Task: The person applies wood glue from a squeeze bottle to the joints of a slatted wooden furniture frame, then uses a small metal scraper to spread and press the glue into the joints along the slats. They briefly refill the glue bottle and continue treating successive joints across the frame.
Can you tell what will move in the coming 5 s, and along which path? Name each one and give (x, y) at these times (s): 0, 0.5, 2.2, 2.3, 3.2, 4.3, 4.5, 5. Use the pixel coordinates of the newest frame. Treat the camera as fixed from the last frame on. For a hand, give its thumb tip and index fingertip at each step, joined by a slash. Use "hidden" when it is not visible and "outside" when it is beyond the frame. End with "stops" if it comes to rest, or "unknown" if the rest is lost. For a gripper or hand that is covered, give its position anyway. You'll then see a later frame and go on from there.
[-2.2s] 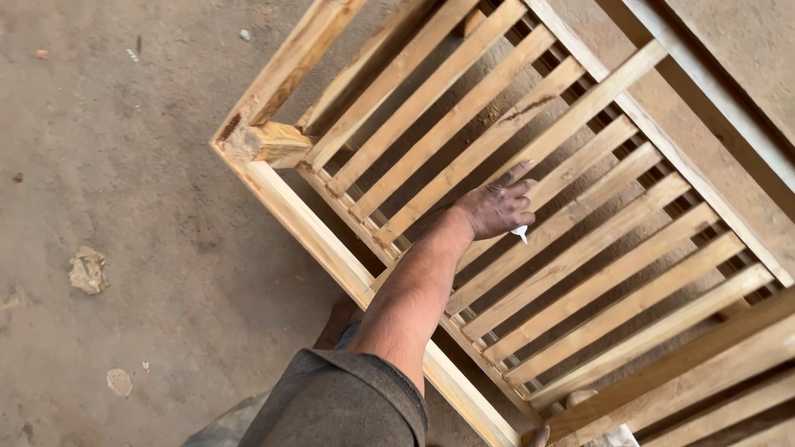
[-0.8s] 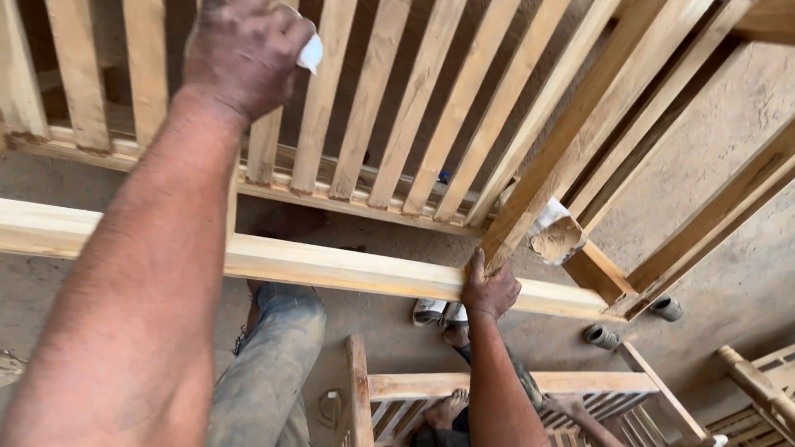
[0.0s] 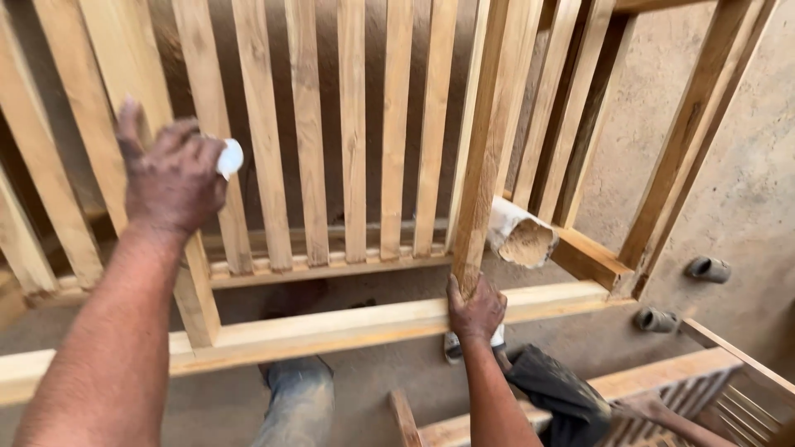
white glue squeeze bottle: (229, 158) (234, 159) hidden hidden (171, 122) (269, 173) (272, 172) (274, 155)
dark metal scraper: hidden hidden (366, 305) (364, 311) (355, 342) (390, 161) (400, 140) (392, 143)
right hand: (452, 278)/(479, 273) (453, 279)/(484, 275) (359, 338)/(370, 333) (358, 320)/(368, 320) (357, 341)/(366, 345) (385, 165)/(391, 165) (396, 148)/(398, 146) (390, 148)/(386, 141)

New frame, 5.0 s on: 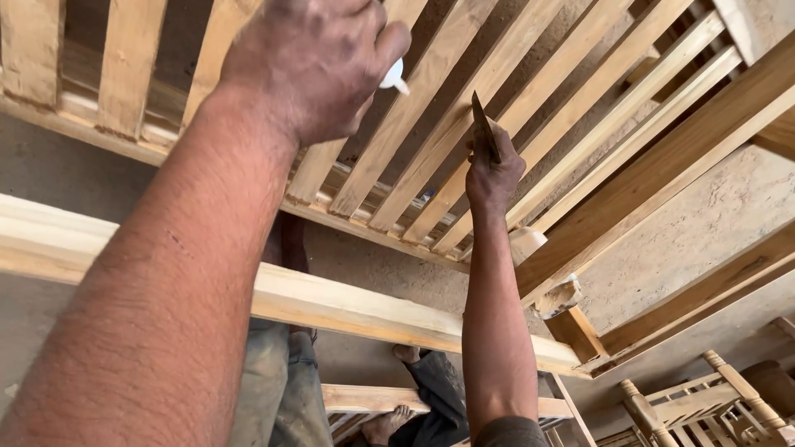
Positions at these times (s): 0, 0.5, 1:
dark metal scraper: (484, 127) (501, 142) (489, 139)
left hand: (338, 58)/(375, 31) (353, 63)/(367, 52) (346, 86)/(347, 69)
right hand: (479, 131)/(479, 121) (492, 152)/(496, 143) (468, 139)/(468, 139)

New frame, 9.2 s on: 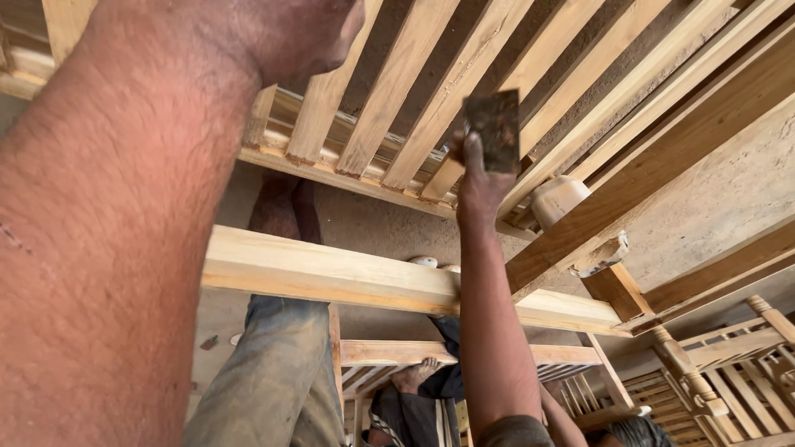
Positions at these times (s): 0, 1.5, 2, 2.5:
dark metal scraper: (492, 132) (519, 45) (518, 63) (501, 27)
left hand: (324, 9)/(306, 10) outside unknown
right hand: (474, 132)/(487, 120) (503, 58)/(522, 60) (498, 82)/(515, 68) (486, 63)/(512, 55)

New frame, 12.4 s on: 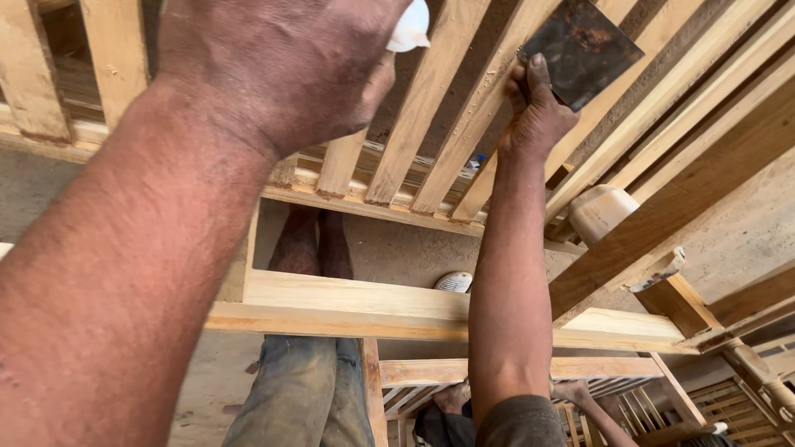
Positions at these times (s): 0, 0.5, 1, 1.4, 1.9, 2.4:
dark metal scraper: (580, 52) (581, 45) (568, 40) (583, 38) stops
right hand: (537, 60)/(542, 61) (539, 50)/(557, 52) (531, 53)/(540, 54) (540, 49)/(555, 52) (547, 49)/(552, 54) (543, 47)/(556, 48)

